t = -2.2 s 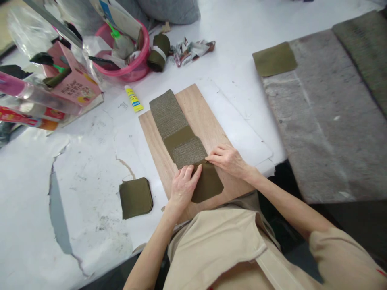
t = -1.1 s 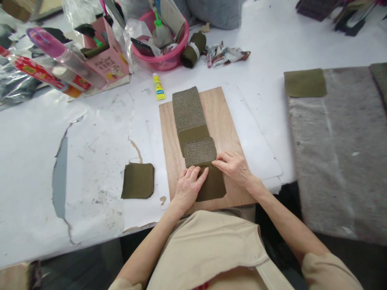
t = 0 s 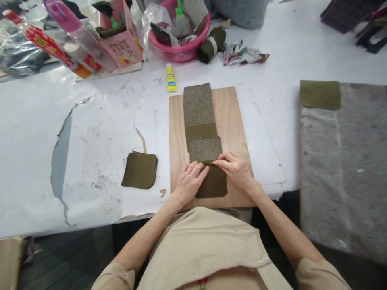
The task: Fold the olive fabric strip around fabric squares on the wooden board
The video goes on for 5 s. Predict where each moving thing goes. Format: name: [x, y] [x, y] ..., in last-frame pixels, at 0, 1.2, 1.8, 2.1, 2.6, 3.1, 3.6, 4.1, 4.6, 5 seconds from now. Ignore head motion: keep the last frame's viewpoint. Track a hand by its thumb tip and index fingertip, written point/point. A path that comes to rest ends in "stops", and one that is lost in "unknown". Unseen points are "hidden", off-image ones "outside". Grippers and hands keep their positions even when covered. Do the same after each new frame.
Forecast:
left hand: [202, 174]/[207, 167] [200, 171]/[208, 162] [200, 171]/[210, 162] [201, 171]/[211, 162] [203, 170]/[214, 162] [203, 171]/[216, 162] [204, 171]/[218, 162] [207, 171]/[221, 163] [202, 171]/[213, 164] [195, 172]/[199, 167]
right hand: [219, 164]/[214, 164] [220, 163]/[213, 163] [223, 163]/[218, 162] [225, 164]/[219, 163] [227, 163]/[221, 162] [227, 164]/[222, 163] [229, 167]/[222, 163] [232, 166]/[225, 162] [229, 167]/[221, 163] [232, 164]/[225, 163]

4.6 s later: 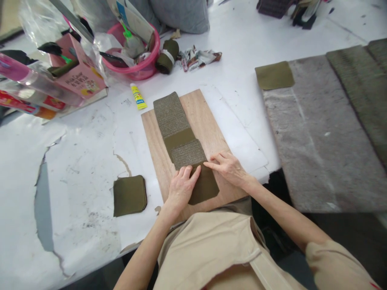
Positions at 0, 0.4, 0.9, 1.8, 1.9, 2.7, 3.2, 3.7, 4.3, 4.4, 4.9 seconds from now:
olive fabric square: [201, 184] [199, 183] [200, 184] [197, 186] [196, 187] [190, 188] [188, 197] [183, 201] [188, 191] [180, 200] [140, 198]
olive fabric square: hidden hidden hidden hidden hidden [206, 195] [206, 195] [206, 195] [206, 195] [206, 195] [194, 187]
left hand: [190, 177]/[199, 167] [183, 180]/[186, 174] [182, 180]/[183, 179] [187, 177]/[189, 178] [187, 178]/[190, 179] [175, 191]/[180, 189] [173, 200]/[179, 197] [164, 207]/[170, 203] [142, 200]/[143, 194] [163, 201]/[157, 189] [114, 200]/[123, 196]
right hand: [213, 166]/[205, 163] [214, 162]/[208, 163] [204, 167]/[205, 166] [195, 175]/[194, 166] [193, 175]/[193, 170] [195, 175]/[190, 175] [181, 193]/[184, 191] [181, 199]/[181, 199] [188, 185]/[187, 183] [179, 190]/[178, 188] [186, 176]/[188, 174]

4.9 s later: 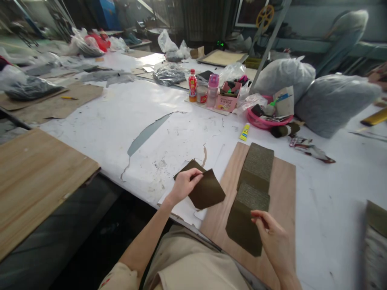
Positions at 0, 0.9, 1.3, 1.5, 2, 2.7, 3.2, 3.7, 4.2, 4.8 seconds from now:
olive fabric square: [207, 190] [194, 179] [192, 177] stops
olive fabric square: [244, 229] [240, 227] [236, 239] [234, 244] [233, 246] stops
small overlapping stack of olive fabric pieces: [252, 199] [251, 201] [248, 209] stops
left hand: [203, 176]/[203, 178] [188, 170]/[188, 165] [212, 192]/[212, 191] [232, 227]/[234, 224] [233, 233]/[236, 230] [238, 223]/[237, 223] [239, 225]/[236, 225] [238, 224]/[235, 222] [233, 218]/[235, 219] [229, 220]/[235, 220]
right hand: [257, 216]/[253, 214] [248, 230]/[250, 221] [246, 241]/[246, 234] [246, 246]/[246, 238] [246, 230]/[245, 227] [246, 230]/[244, 226] [256, 236]/[263, 240] [247, 228]/[245, 224] stops

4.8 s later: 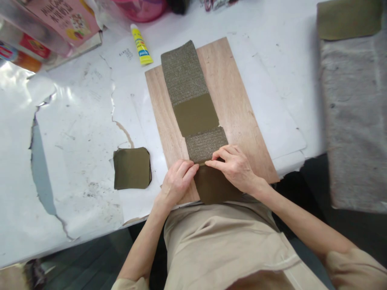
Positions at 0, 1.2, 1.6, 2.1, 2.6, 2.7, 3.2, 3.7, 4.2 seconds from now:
left hand: [193, 171]/[198, 166] [186, 175]/[193, 168] [198, 173]/[206, 162] [199, 173]/[210, 162] [202, 174]/[213, 162] [202, 174]/[214, 161] [202, 172]/[215, 159] stops
right hand: [214, 164]/[207, 163] [214, 162]/[205, 164] [214, 163]/[208, 163] [222, 161]/[215, 161] [231, 158]/[224, 160] [232, 158]/[224, 160] [233, 158]/[225, 158] [232, 159]/[226, 160] [235, 156]/[229, 157]

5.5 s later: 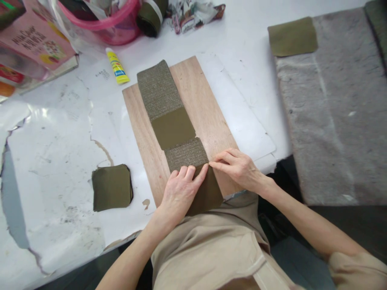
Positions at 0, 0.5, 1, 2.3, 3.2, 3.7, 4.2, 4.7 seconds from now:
olive fabric square: [203, 191] [200, 190] [196, 192] [115, 188] [111, 188] stops
left hand: [192, 180]/[205, 166] [182, 185]/[190, 172] [167, 189]/[172, 181] [89, 194]/[97, 189] [115, 188]/[115, 183] [181, 181]/[179, 173] [182, 180]/[180, 173] [179, 181]/[177, 181]
right hand: [219, 167]/[209, 163] [219, 168]/[207, 164] [207, 170]/[205, 168] [199, 176]/[202, 171] [193, 174]/[190, 172] [192, 176]/[192, 178] [193, 175]/[196, 176] [204, 172]/[206, 167]

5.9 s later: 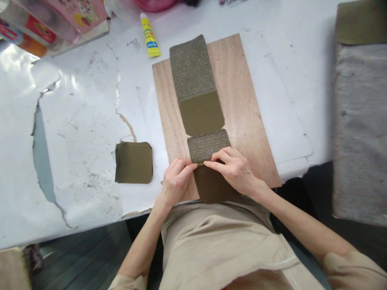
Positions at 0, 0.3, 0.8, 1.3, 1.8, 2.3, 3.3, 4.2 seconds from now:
olive fabric square: [216, 184] [216, 184] [217, 184] [217, 184] [218, 183] [220, 183] [222, 182] [225, 182]
left hand: [191, 170]/[197, 167] [192, 171]/[199, 166] [193, 171]/[199, 167] [193, 172]/[198, 166] [194, 174]/[202, 164] [197, 173]/[207, 162] [201, 174]/[213, 162] [206, 170]/[222, 158]
right hand: [214, 165]/[205, 163] [213, 165]/[206, 163] [213, 164]/[206, 163] [212, 163]/[205, 163] [213, 163]/[205, 164] [219, 162]/[212, 162] [232, 160]/[223, 159] [239, 159]/[231, 158]

